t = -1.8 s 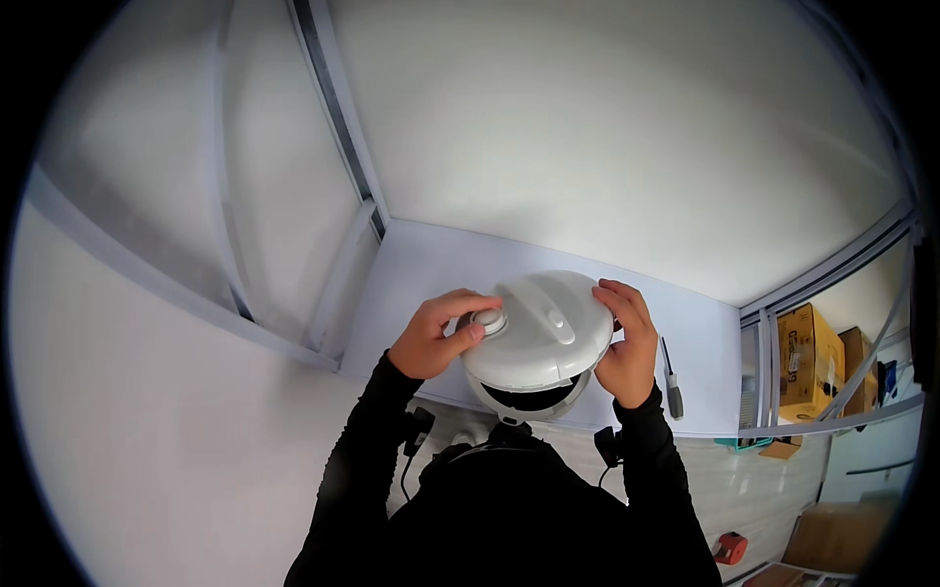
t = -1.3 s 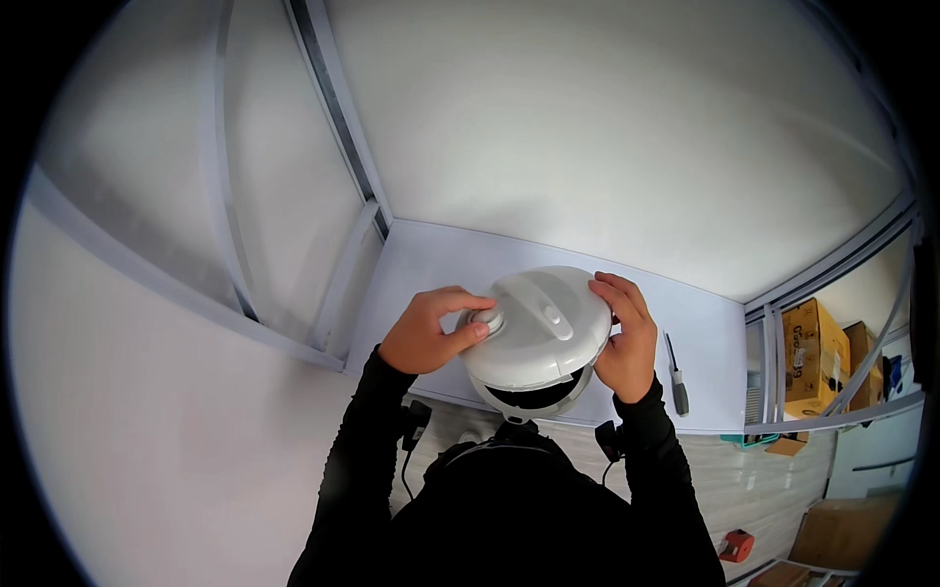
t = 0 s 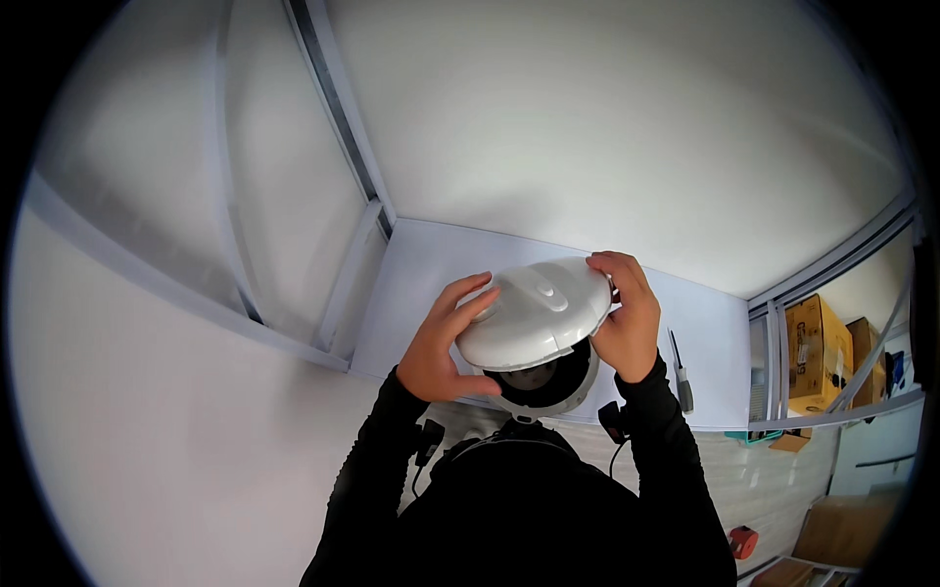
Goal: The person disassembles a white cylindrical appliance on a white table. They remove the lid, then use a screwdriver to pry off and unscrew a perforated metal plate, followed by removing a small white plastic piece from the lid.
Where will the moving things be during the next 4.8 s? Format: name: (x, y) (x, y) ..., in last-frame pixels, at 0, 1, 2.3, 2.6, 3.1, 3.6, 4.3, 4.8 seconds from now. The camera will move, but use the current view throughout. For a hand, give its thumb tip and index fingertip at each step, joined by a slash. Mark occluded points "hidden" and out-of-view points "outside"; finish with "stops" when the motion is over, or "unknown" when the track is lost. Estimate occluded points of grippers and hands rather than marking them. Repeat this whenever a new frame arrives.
white hinged cooker lid: (535, 313) (489, 239) stops
gray-handled screwdriver: (681, 376) (681, 376) hidden (675, 369) (661, 366) (694, 339) (612, 359) (562, 352)
left hand: (500, 355)/(499, 286) (458, 280)/(419, 245) (615, 378)/(616, 375) (653, 398)/(651, 393) (638, 412)/(636, 406) (630, 415)/(632, 410) (489, 373)/(489, 363) (490, 368)/(486, 361)
right hand: (585, 295)/(593, 264) (578, 309)/(589, 272) (670, 364)/(682, 339) (676, 387)/(686, 362) (657, 393)/(666, 362) (700, 358)/(701, 338) (623, 362)/(639, 330) (554, 355)/(574, 329)

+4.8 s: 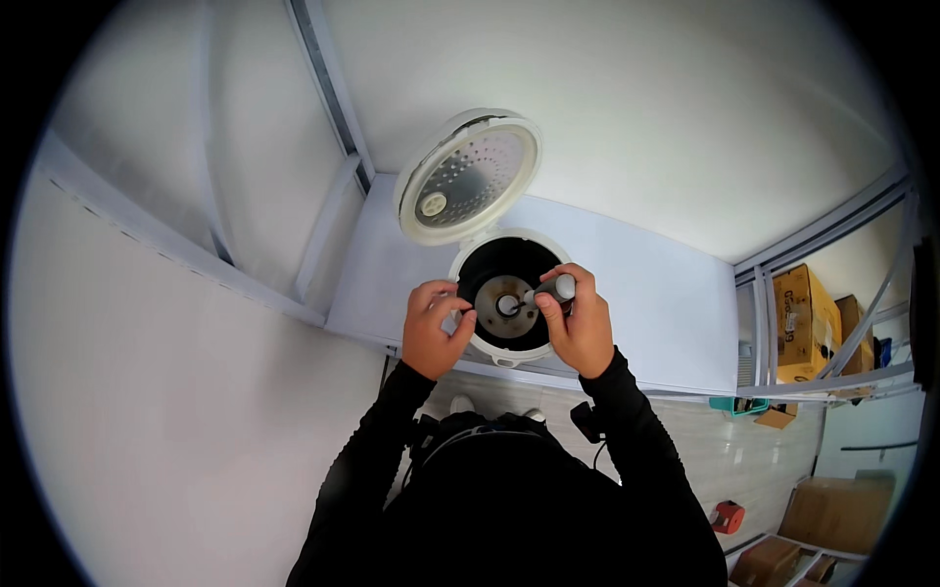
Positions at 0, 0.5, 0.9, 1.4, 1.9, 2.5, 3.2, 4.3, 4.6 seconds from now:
gray-handled screwdriver: (545, 293) (546, 292) (536, 292) (536, 291) (602, 269) (570, 170) (572, 169) (574, 155) (581, 155)
left hand: (470, 315)/(465, 307) (471, 317)/(465, 309) (472, 317)/(465, 309) (472, 317)/(465, 311) (456, 299)/(450, 288) (443, 251)/(394, 218) (440, 250)/(394, 220) (440, 244)/(400, 221) (432, 246)/(400, 222)
right hand: (537, 297)/(557, 270) (538, 293)/(560, 267) (524, 298)/(546, 271) (521, 298)/(545, 262) (572, 275)/(578, 245) (551, 184)/(540, 136) (548, 184)/(540, 138) (555, 176)/(545, 142) (560, 177)/(547, 147)

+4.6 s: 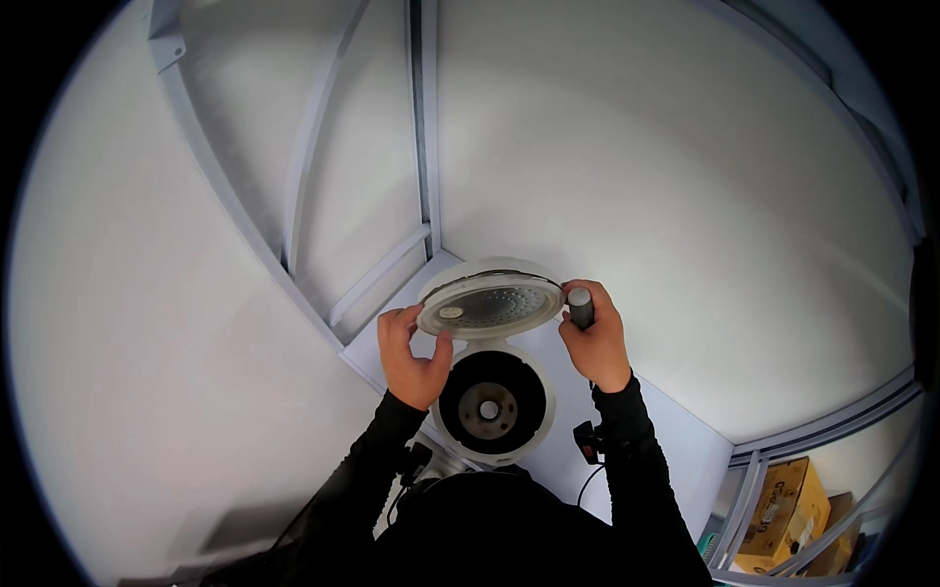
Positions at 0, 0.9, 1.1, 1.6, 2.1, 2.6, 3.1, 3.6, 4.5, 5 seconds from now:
white hinged cooker lid: (491, 293) (507, 301) (508, 298) (505, 299) (504, 301) (507, 302) (503, 291) (507, 297) stops
perforated metal plate with white rim: (491, 307) (505, 314) (506, 310) (503, 311) (502, 313) (505, 317) stops
gray-handled screwdriver: (580, 308) (618, 327) (648, 362) (567, 379) (554, 379) (505, 363) (543, 337) (531, 376) (613, 379) (632, 360)
left hand: (441, 335)/(422, 307) (467, 302)/(476, 292) (469, 297)/(477, 286) (462, 293)/(474, 282) (465, 297)/(475, 287) (470, 308)/(484, 294) (479, 315)/(489, 303) (487, 314)/(485, 303) (477, 319)/(474, 309) (476, 322)/(471, 311)
right hand: (572, 319)/(568, 289) (600, 331)/(622, 299) (662, 416)/(704, 358) (538, 443)/(591, 419) (528, 444)/(572, 421) (483, 399)/(470, 406) (487, 364)/(533, 306) (488, 435)/(524, 419) (613, 454)/(661, 404) (658, 420)/(681, 367)

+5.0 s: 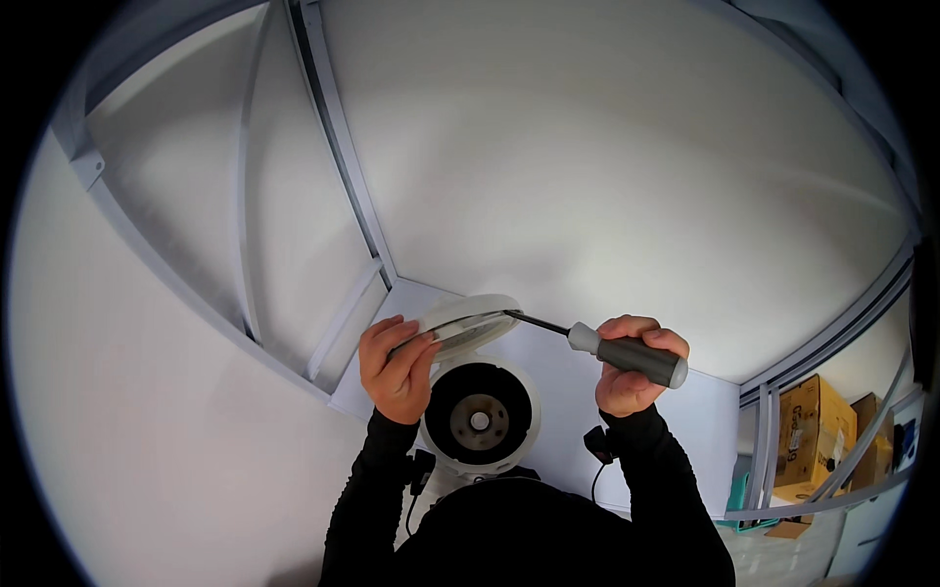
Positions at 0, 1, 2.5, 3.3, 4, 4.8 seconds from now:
gray-handled screwdriver: (592, 340) (547, 351) (571, 357) (568, 357) (555, 322) (544, 325)
left hand: (435, 343)/(426, 335) (441, 343)/(436, 337) (442, 346)/(432, 341) (449, 354)/(443, 350) (449, 362)/(438, 360) (422, 328)/(407, 317)
right hand: (633, 393)/(645, 334) (529, 422)/(563, 355) (588, 425)/(620, 366) (570, 390)/(609, 359) (559, 326)/(577, 302) (530, 324)/(533, 306)

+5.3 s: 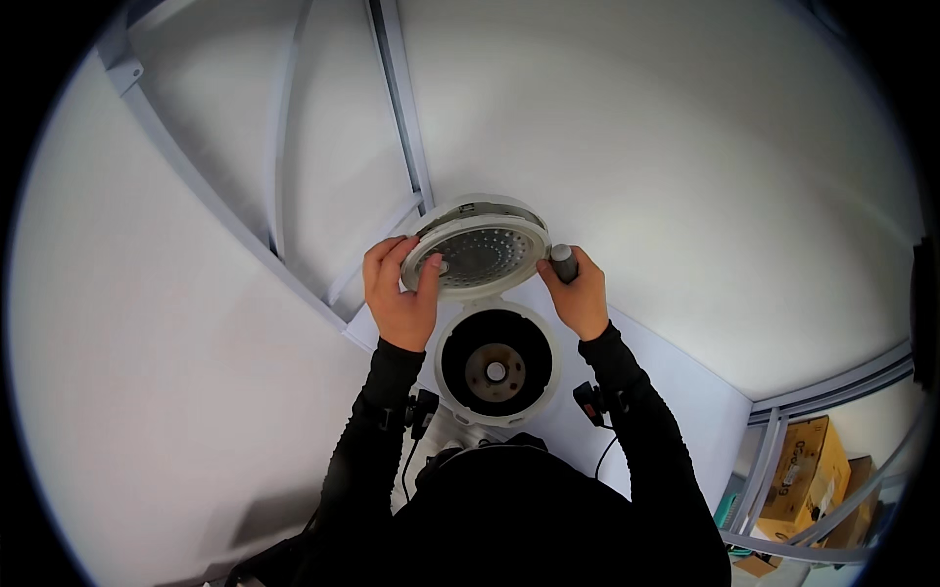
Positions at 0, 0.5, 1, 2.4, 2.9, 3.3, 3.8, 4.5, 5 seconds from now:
perforated metal plate with white rim: (477, 258) (481, 267) (489, 271) (489, 290) (486, 281) (487, 285) (495, 331) (453, 288) (527, 335)
gray-handled screwdriver: (564, 266) (568, 272) (573, 280) (553, 263) (559, 257) (553, 254) (537, 266) (633, 280) (637, 399)
left hand: (431, 255)/(415, 237) (420, 268)/(414, 249) (426, 275)/(422, 253) (441, 303)/(436, 278) (440, 294)/(430, 266) (443, 293)/(436, 268) (453, 297)/(446, 285) (378, 285)/(376, 276) (455, 297)/(463, 294)
right hand: (540, 263)/(552, 256) (540, 268)/(554, 271) (544, 273)/(558, 278) (578, 248)/(586, 243) (569, 243)/(569, 239) (563, 236)/(563, 240) (549, 235)/(555, 239) (663, 304)/(674, 278) (608, 385)/(630, 362)

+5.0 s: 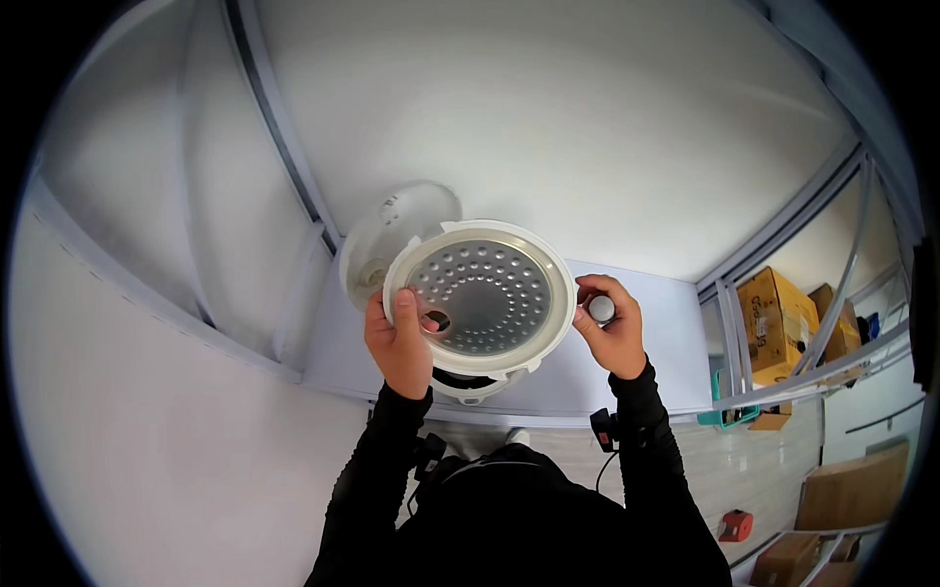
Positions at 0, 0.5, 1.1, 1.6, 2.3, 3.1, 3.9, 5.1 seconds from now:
perforated metal plate with white rim: (479, 298) (611, 351) (579, 367) (568, 359) (560, 358) (553, 357) (572, 361) (572, 361)
gray-handled screwdriver: (599, 311) (673, 355) (622, 367) (594, 379) (588, 381) (584, 389) (611, 329) (636, 344)
left hand: (400, 292)/(404, 288) (575, 350)/(576, 337) (545, 385)/(556, 379) (540, 390)/(556, 376) (549, 405)/(546, 392) (541, 400)/(535, 391) (488, 376)/(486, 366) (561, 392)/(565, 377)
right hand: (568, 311)/(578, 283) (653, 357)/(651, 332) (613, 383)/(609, 361) (583, 398)/(594, 367) (582, 398)/(586, 372) (582, 405)/(574, 378) (591, 327)/(597, 312) (622, 341)/(633, 331)

